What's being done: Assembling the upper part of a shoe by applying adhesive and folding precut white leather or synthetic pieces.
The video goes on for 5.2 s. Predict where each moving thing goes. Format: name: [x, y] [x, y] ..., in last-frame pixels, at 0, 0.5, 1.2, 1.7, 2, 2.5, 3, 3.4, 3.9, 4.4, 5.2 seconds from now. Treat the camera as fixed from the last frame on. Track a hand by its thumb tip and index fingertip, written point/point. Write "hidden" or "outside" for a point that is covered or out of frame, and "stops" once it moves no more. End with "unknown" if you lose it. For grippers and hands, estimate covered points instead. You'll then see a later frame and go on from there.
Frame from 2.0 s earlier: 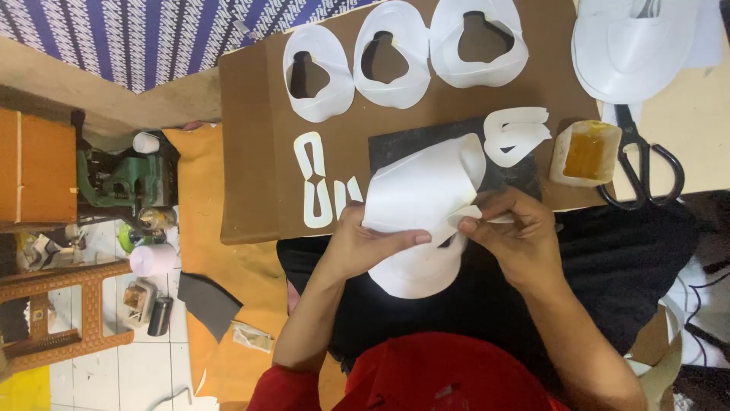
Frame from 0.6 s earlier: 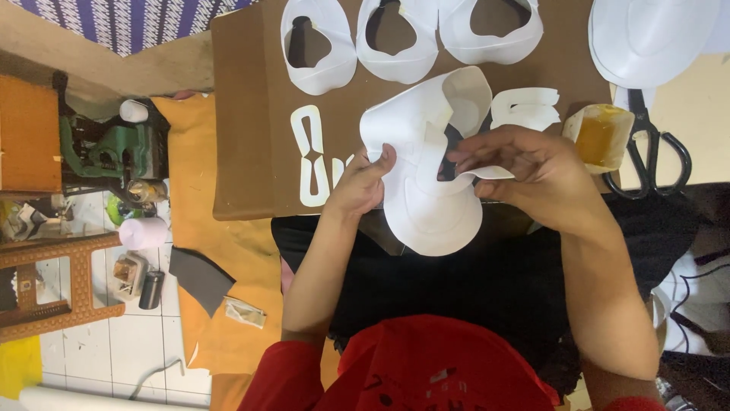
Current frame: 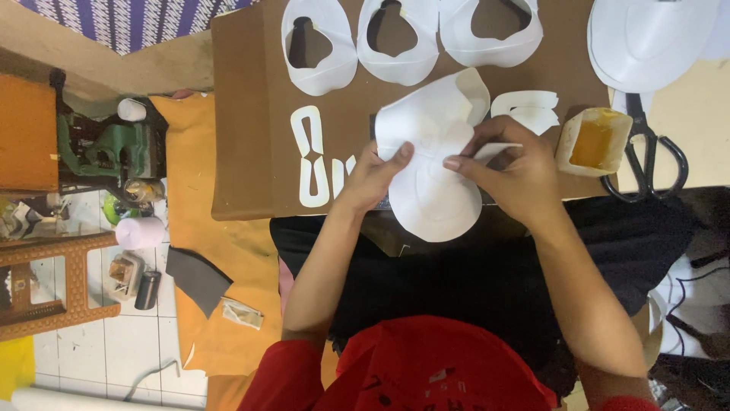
white shoe upper: [431, 154] [420, 153] [432, 182] [430, 202] [429, 203] [430, 206] [432, 200] [435, 206] [429, 211] [428, 210] [435, 222]
left hand: [418, 142]/[425, 133] [423, 156]/[420, 149] [439, 219]/[429, 169] [441, 229]/[433, 187] [437, 224]/[432, 187] [445, 237]/[438, 209] [442, 234]/[433, 186] [439, 244]/[436, 191] [429, 241]/[424, 190] [437, 234]/[427, 180] [443, 239]/[439, 200]
right hand: [453, 161]/[467, 141] [456, 176]/[465, 172] [452, 210]/[475, 185] [459, 211]/[475, 202] [462, 210]/[473, 202] [465, 217]/[482, 208] [466, 219]/[484, 207] [473, 218]/[495, 220] [461, 208]/[470, 195] [450, 229]/[475, 167] [441, 203]/[460, 168]

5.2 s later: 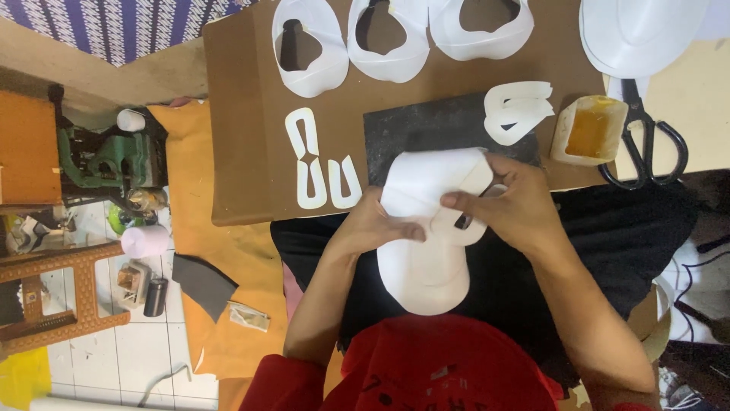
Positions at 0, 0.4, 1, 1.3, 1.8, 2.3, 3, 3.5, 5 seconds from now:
white shoe upper: [429, 223] [420, 217] [398, 162] [402, 153] [403, 154] [417, 180] [414, 172] [421, 160] [393, 147]
left hand: [437, 239]/[432, 200] [424, 221]/[416, 174] [396, 188]/[407, 162] [396, 175]/[397, 148] [404, 180]/[409, 155] [424, 180]/[414, 160] [431, 195]/[415, 144] [441, 163]/[395, 140] [411, 155]/[388, 136]
right hand: [434, 203]/[452, 167] [537, 146]/[472, 162] [437, 196]/[439, 169] [444, 186]/[438, 170] [440, 208]/[440, 193] [444, 193]/[443, 179] [439, 190]/[440, 177] [440, 165]/[444, 160] [447, 195]/[443, 180]

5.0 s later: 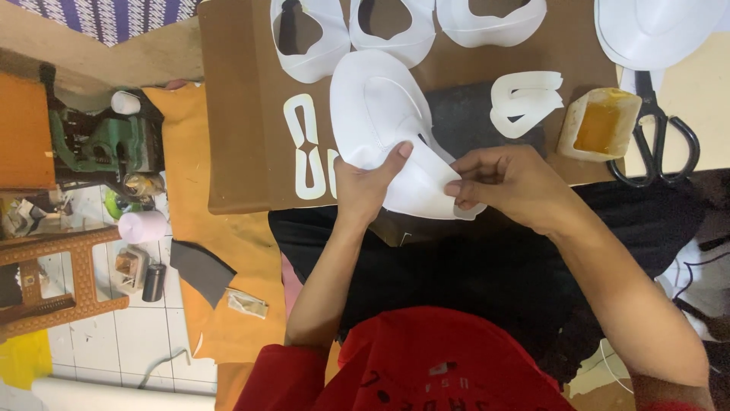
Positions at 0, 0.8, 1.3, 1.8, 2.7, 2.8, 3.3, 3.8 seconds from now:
white shoe upper: [394, 139] [395, 151] [390, 156] [399, 144] [436, 171] [437, 166] [442, 169] [444, 176]
left hand: [411, 148]/[388, 127] [397, 138]/[397, 127] [387, 162]/[371, 138] [378, 178]/[397, 146] [435, 176]/[418, 181] [440, 180]/[424, 187] [422, 153]/[420, 147] [409, 147]/[411, 150]
right hand: [448, 191]/[444, 175] [429, 177]/[430, 182] [420, 175]/[433, 180] [493, 122]/[540, 46] [409, 194]/[452, 137] [413, 192]/[447, 146] [427, 196]/[454, 161] [432, 199]/[455, 160]

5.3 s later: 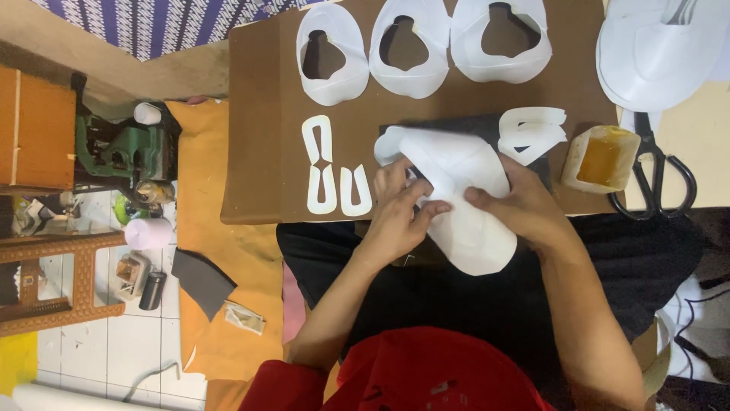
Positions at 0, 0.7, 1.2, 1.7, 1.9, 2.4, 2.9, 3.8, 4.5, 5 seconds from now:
white shoe upper: [459, 192] [467, 165] [462, 165] [466, 160] [462, 158] [467, 150] [476, 151] [442, 186] [445, 182] [448, 199]
left hand: [446, 204]/[429, 200] [449, 190]/[432, 194] [455, 202]/[443, 203] [445, 200]/[437, 203] [444, 195]/[436, 202] [439, 204]/[432, 208] [433, 204]/[430, 212] [438, 207]/[427, 158] [442, 201]/[428, 163] [429, 206]/[431, 169]
right hand: [455, 190]/[467, 169] [441, 193]/[477, 153] [449, 180]/[471, 170] [445, 176]/[477, 162] [443, 183]/[471, 166] [446, 168]/[481, 154] [458, 161]/[479, 146] [458, 220]/[454, 181] [449, 209]/[454, 175] [456, 203]/[457, 171]

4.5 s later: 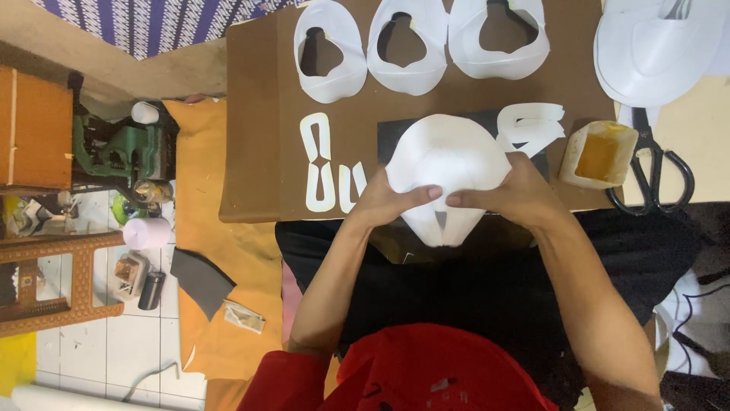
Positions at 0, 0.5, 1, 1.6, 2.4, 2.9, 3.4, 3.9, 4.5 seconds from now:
white shoe upper: [445, 176] [448, 194] [451, 182] [452, 185] [453, 180] [458, 179] [461, 174] [483, 169] [472, 164]
left hand: [441, 195]/[427, 157] [429, 201]/[430, 163] [404, 172]/[428, 172] [432, 194]/[435, 165] [424, 171]/[430, 161] [428, 178]/[436, 160] [445, 176]/[442, 149] [443, 184]/[465, 159] [435, 172]/[461, 157]
right hand: [449, 203]/[453, 168] [456, 197]/[457, 164] [464, 188]/[464, 158] [467, 186]/[463, 160] [466, 175]/[465, 157] [472, 176]/[472, 155] [476, 177]/[475, 149] [528, 145]/[513, 146] [524, 155]/[497, 146]

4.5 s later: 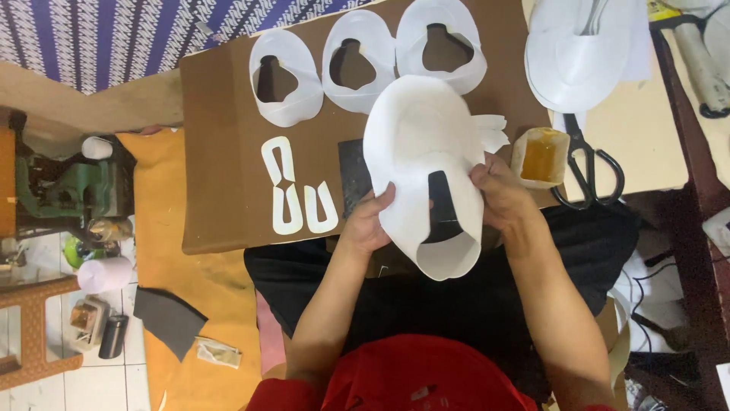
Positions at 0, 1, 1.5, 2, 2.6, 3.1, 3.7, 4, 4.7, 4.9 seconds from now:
white shoe upper: [425, 174] [401, 175] [387, 175] [325, 183] [215, 190] stops
white U-shaped eyestay piece: [277, 160] [277, 160] [277, 160] [277, 160] [277, 160] [277, 160] [277, 160] [274, 153] [336, 152] [405, 156]
left hand: [392, 184]/[416, 168] [370, 199]/[378, 176] [352, 194]/[364, 175] [304, 184]/[307, 187] [205, 200]/[219, 188] [178, 235]/[159, 235] [234, 194]/[194, 198] [300, 165]/[288, 163] [321, 160]/[323, 153] [378, 169]/[377, 159]
right hand: [469, 162]/[447, 155] [442, 154]/[432, 136] [417, 169]/[413, 140] [404, 185]/[397, 177] [415, 203]/[402, 201] [423, 206]/[410, 206] [420, 211]/[410, 211] [421, 210]/[421, 211] [409, 183]/[403, 159] [397, 149]/[401, 138]

